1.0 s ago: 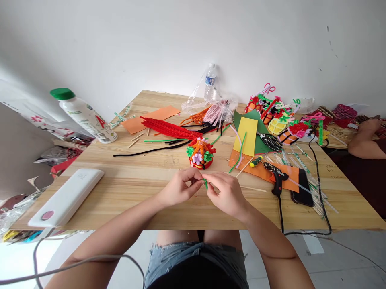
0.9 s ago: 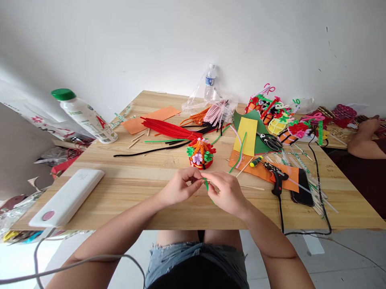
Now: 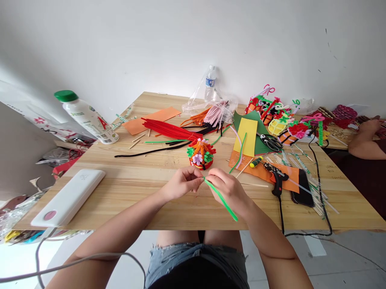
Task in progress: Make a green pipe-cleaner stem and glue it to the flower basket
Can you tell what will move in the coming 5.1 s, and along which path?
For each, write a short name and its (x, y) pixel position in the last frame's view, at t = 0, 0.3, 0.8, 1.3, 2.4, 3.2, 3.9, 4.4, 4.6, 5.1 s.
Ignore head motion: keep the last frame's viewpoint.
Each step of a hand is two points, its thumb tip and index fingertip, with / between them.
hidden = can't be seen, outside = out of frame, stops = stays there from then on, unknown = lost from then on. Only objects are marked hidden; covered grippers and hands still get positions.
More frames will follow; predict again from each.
green pipe cleaner: (216, 193) (212, 172) (213, 172) (210, 172) (213, 176) (209, 172) (208, 192) (208, 192) (210, 184) (211, 175)
left hand: (206, 180)/(200, 182) (208, 184)/(201, 185) (209, 187)/(203, 187) (209, 186)/(203, 187) (208, 185)/(202, 186) (207, 185)/(202, 187) (207, 194)/(204, 195) (206, 181)/(200, 183) (207, 181)/(201, 182) (207, 184)/(200, 185)
right hand: (210, 181)/(205, 184) (210, 180)/(212, 187) (210, 180)/(214, 186) (210, 178)/(211, 180) (209, 182)/(212, 190) (211, 180)/(209, 183) (215, 190)/(206, 192) (210, 184)/(203, 182) (210, 181)/(204, 181) (209, 181)/(214, 178)

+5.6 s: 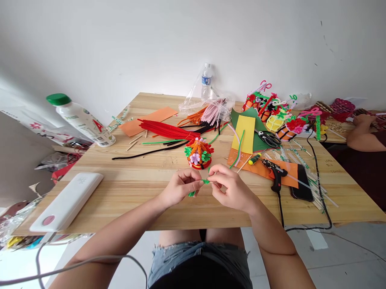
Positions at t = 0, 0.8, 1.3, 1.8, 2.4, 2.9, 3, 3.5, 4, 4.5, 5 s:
right hand: (214, 183)/(206, 184) (210, 179)/(207, 181) (209, 181)/(212, 189) (210, 175)/(215, 176) (214, 180)/(207, 183) (212, 179)/(207, 183) (210, 179)/(206, 182) (209, 180)/(205, 181) (209, 176)/(210, 186) (211, 178)/(208, 177) (211, 176)/(212, 171)

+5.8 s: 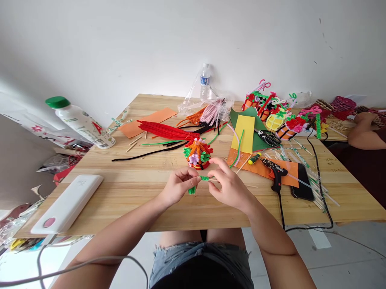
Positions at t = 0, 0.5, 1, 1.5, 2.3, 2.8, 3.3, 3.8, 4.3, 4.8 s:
left hand: (202, 179)/(197, 181) (202, 178)/(197, 180) (201, 177)/(196, 180) (201, 178)/(196, 180) (200, 176)/(195, 179) (200, 177)/(195, 180) (201, 177)/(197, 179) (204, 181)/(204, 183) (202, 183)/(205, 179) (199, 178)/(200, 182)
right hand: (212, 180)/(208, 180) (213, 178)/(207, 181) (210, 177)/(207, 182) (212, 174)/(213, 174) (212, 180)/(202, 176) (204, 181)/(203, 178) (209, 179)/(203, 177) (208, 178)/(204, 180) (211, 177)/(208, 181) (213, 173)/(208, 175)

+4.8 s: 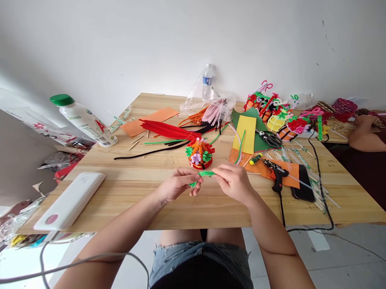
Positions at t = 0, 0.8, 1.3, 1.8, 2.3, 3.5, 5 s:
green pipe cleaner: (204, 173) (203, 172) (202, 173) (205, 175) (203, 173) (206, 182) (202, 175)
left hand: (201, 177)/(202, 182) (195, 176)/(196, 184) (191, 177)/(193, 183) (203, 180)/(209, 181) (199, 178)/(198, 186) (201, 185)/(206, 184) (205, 178)/(207, 178)
right hand: (215, 173)/(210, 175) (217, 172)/(212, 174) (218, 173)/(214, 177) (217, 171)/(213, 175) (210, 174)/(207, 178) (206, 186)/(213, 195) (207, 175)/(210, 173)

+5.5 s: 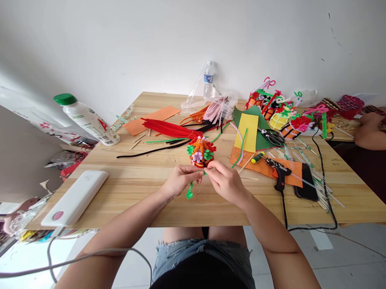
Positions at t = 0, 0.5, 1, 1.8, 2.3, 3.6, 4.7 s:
green pipe cleaner: (191, 189) (191, 187) (191, 189) (191, 190) (207, 187) (203, 177) (204, 181)
left hand: (206, 174)/(204, 178) (207, 177)/(205, 180) (206, 177)/(205, 179) (208, 178)/(207, 182) (206, 191)/(213, 191) (206, 180)/(209, 178) (200, 180)/(199, 186)
right hand: (210, 173)/(202, 172) (211, 178)/(203, 173) (210, 172)/(208, 176) (209, 176)/(206, 178) (209, 187)/(212, 188) (210, 177)/(209, 181) (215, 179)/(217, 179)

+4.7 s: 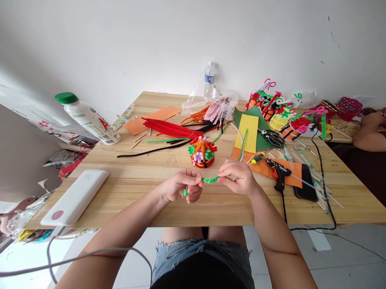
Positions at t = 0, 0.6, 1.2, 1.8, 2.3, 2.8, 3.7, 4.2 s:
green pipe cleaner: (206, 181) (206, 173) (206, 167) (208, 162) (204, 177) (198, 187) (202, 184) (200, 184)
wooden skewer: (221, 177) (227, 170) (228, 166) (231, 161) (229, 156) (227, 152) (226, 148) (224, 149)
left hand: (201, 180)/(200, 186) (205, 180)/(209, 175) (202, 169)/(208, 174) (202, 168)/(205, 174) (208, 182)/(210, 172) (207, 172)/(206, 177) (205, 171)/(208, 168) (204, 170)/(206, 167)
right hand: (217, 179)/(219, 179) (219, 172)/(221, 174) (222, 166)/(223, 169) (225, 162)/(226, 164) (214, 172)/(209, 176) (261, 146)/(257, 143) (234, 164)/(231, 164) (234, 161)/(230, 162)

